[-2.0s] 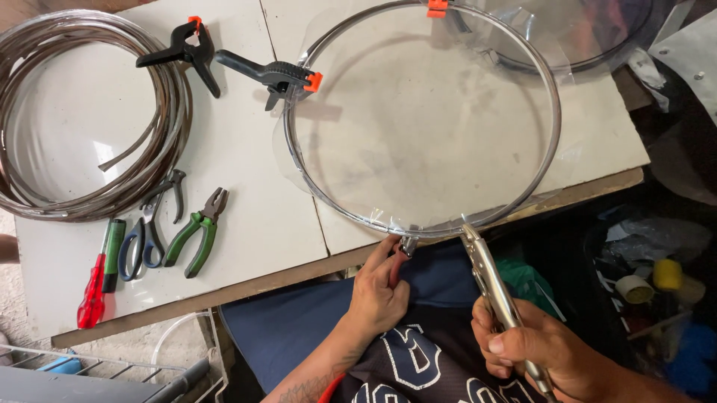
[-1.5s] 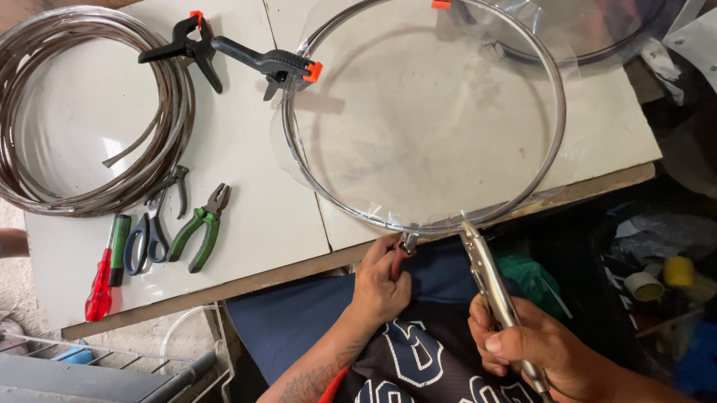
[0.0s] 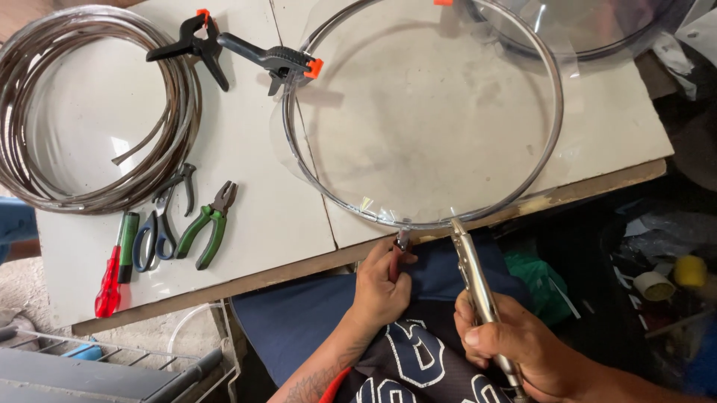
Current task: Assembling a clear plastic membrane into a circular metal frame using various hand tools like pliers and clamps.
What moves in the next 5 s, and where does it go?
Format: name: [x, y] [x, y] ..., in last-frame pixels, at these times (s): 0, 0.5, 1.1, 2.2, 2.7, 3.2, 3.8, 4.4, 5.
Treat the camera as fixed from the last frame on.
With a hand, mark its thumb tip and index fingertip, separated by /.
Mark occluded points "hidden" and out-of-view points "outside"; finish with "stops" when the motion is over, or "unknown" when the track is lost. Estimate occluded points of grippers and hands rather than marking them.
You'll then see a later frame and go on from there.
metal hoop with clamped clear membrane: [422, 109] [421, 108] [413, 108] [406, 105] stops
maroon-handled pliers: [397, 255] [405, 254] [400, 254] [402, 251] [387, 253] [373, 257] [370, 253] [371, 259] [366, 252]
silver locking pliers: [483, 300] [481, 303] [465, 293] [444, 285] [441, 278] [438, 278] [435, 280] [430, 276] [425, 274]
left hand: [396, 273]/[412, 259] [402, 272]/[417, 259] [401, 279]/[407, 284] [404, 279]/[403, 289] [387, 296]/[399, 278] [374, 302]/[388, 279] [369, 296]/[375, 294] [373, 310]/[385, 294] [367, 295]/[364, 298]
right hand: [470, 337]/[473, 327] [468, 340]/[473, 330] [451, 325]/[453, 317] [427, 315]/[435, 306] [423, 304]/[431, 296] [421, 301]/[428, 293] [418, 302]/[431, 300] [412, 297]/[425, 292] [410, 293]/[424, 292]

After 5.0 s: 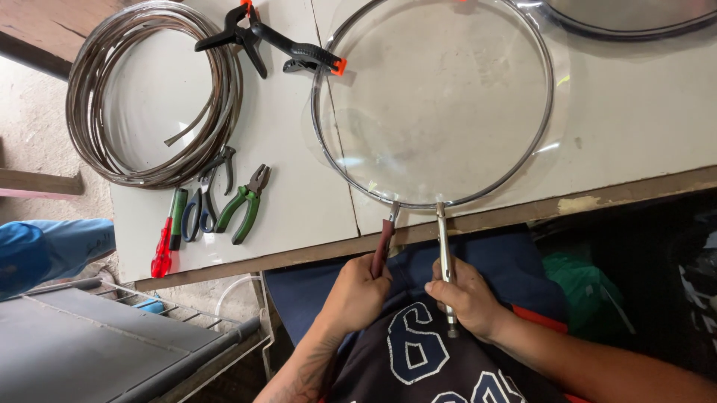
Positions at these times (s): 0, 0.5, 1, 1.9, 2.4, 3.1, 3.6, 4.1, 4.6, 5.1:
metal hoop with clamped clear membrane: [432, 96] [432, 97] [432, 98] [428, 101] [430, 99] [430, 96] [427, 93] [412, 98] [416, 98] [446, 101]
maroon-handled pliers: [384, 241] [405, 242] [403, 246] [389, 250] [389, 244] [385, 248] [306, 201] [302, 211] stops
silver locking pliers: [446, 268] [448, 272] [448, 272] [439, 270] [440, 268] [444, 267] [436, 263] [413, 269] [393, 275] [287, 211]
left hand: [382, 282]/[378, 285] [404, 286]/[413, 274] [403, 286]/[407, 285] [388, 295]/[399, 289] [389, 276]/[383, 288] [384, 294]/[393, 276] [335, 243]/[327, 234] [429, 314]/[424, 291] [399, 326]/[404, 296] [303, 250]/[263, 210]
right hand: [428, 285]/[442, 285] [429, 291]/[444, 290] [429, 291]/[445, 291] [421, 285]/[441, 290] [421, 286]/[442, 289] [426, 285]/[443, 285] [418, 270]/[418, 272] [435, 234]/[423, 253] [435, 198]/[436, 200] [460, 208]/[464, 208]

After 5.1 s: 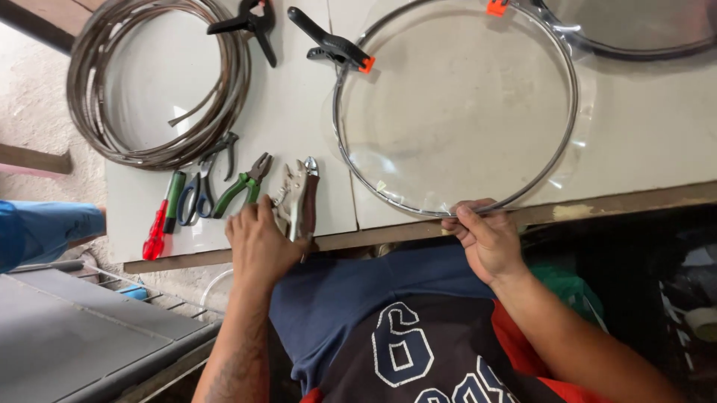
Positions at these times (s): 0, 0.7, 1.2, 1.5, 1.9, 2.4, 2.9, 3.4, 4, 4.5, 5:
metal hoop with clamped clear membrane: [455, 104] [477, 101] [477, 101] [477, 100] [487, 101] [484, 101] [486, 104] [483, 103] [486, 104] [487, 102] [480, 106]
maroon-handled pliers: [309, 196] [313, 193] [309, 215] [301, 231] [391, 244] [395, 241] stops
left hand: [304, 241]/[265, 199] [312, 243]/[279, 209] [309, 244]/[296, 243] [323, 251]/[322, 247] [386, 288]/[408, 259] [396, 279]/[419, 247] [400, 267]/[402, 246] [401, 259]/[414, 248] [400, 263]/[416, 231] [412, 260]/[413, 258] [398, 269]/[414, 249]
right hand: [461, 210]/[465, 210] [464, 214]/[468, 214] [464, 213]/[467, 213] [466, 214]/[468, 212] [480, 219]/[476, 218] [476, 225]/[472, 222] [480, 228]/[474, 225] [479, 229]/[474, 226] [474, 227]/[469, 222] [475, 223]/[469, 217] [464, 227]/[465, 221]

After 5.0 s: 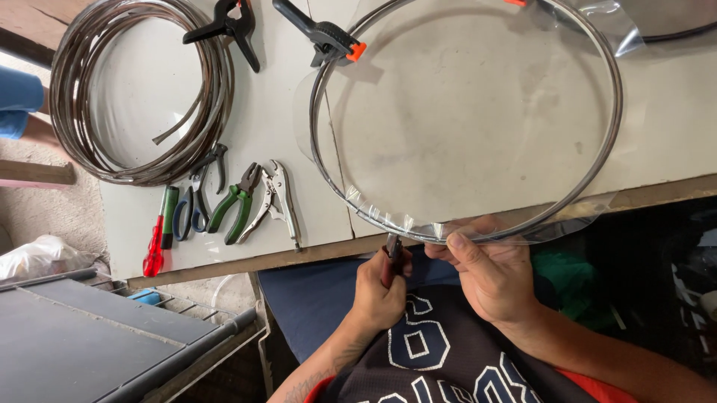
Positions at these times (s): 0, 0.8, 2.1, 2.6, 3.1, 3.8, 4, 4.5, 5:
maroon-handled pliers: [391, 257] [386, 255] [379, 255] [374, 257] [374, 256] [379, 259] [379, 257] [383, 262] [378, 263]
left hand: [392, 280]/[408, 260] [390, 288]/[405, 264] [381, 296]/[382, 289] [379, 288]/[384, 284] [373, 293]/[382, 288] [373, 300]/[379, 298] [375, 294]/[385, 285] [388, 286]/[401, 270] [379, 291]/[396, 272]
right hand: [455, 242]/[456, 235] [446, 237]/[442, 234] [437, 230]/[445, 232] [452, 238]/[452, 238] [450, 237]/[450, 237] [449, 239]/[450, 237] stops

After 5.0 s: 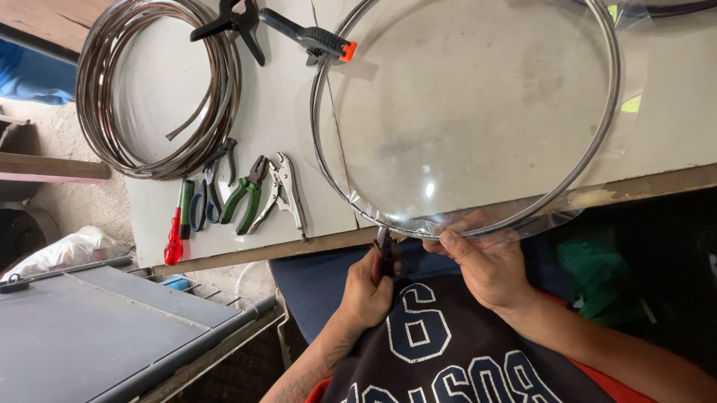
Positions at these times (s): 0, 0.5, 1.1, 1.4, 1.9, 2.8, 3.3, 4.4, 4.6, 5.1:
metal hoop with clamped clear membrane: [465, 103] [459, 102] [457, 104] [454, 104] [456, 101] [464, 93] [469, 95] [462, 90] [458, 86] [454, 95]
maroon-handled pliers: [381, 252] [376, 249] [383, 251] [378, 250] [371, 251] [371, 249] [376, 251] [374, 237] [339, 237] [328, 182]
left hand: [382, 279]/[399, 261] [374, 283]/[385, 276] [384, 279]/[397, 264] [376, 282]/[388, 277] [371, 293]/[377, 287] [364, 285]/[371, 283] [381, 269]/[395, 249] [381, 261]/[390, 250] [344, 266]/[345, 255] [339, 221]/[301, 192]
right hand: [446, 233]/[449, 234] [443, 228]/[449, 225] [439, 234]/[452, 218] [433, 230]/[438, 228] [440, 228]/[441, 226] [432, 230]/[433, 229] [441, 242]/[439, 235] [440, 234]/[443, 223] stops

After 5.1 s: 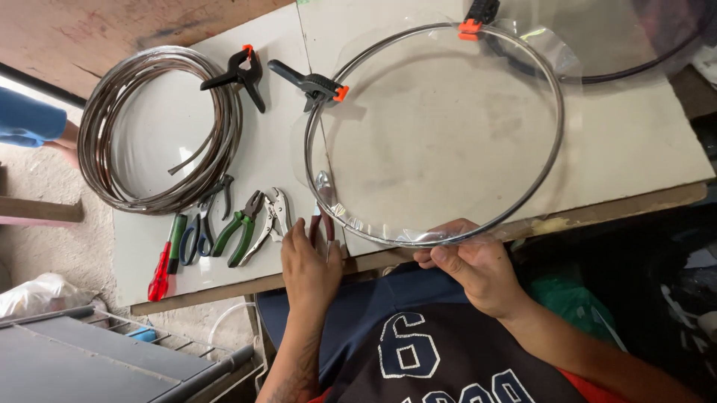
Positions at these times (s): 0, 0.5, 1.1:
metal hoop with clamped clear membrane: [435, 134] [409, 132] [266, 56]
maroon-handled pliers: [323, 213] [320, 217] [315, 225]
left hand: [334, 248]/[299, 221] [337, 213]/[336, 193] [170, 204]/[165, 194]
right hand: [434, 252]/[428, 241] [408, 266]/[412, 227] [454, 150]/[472, 111]

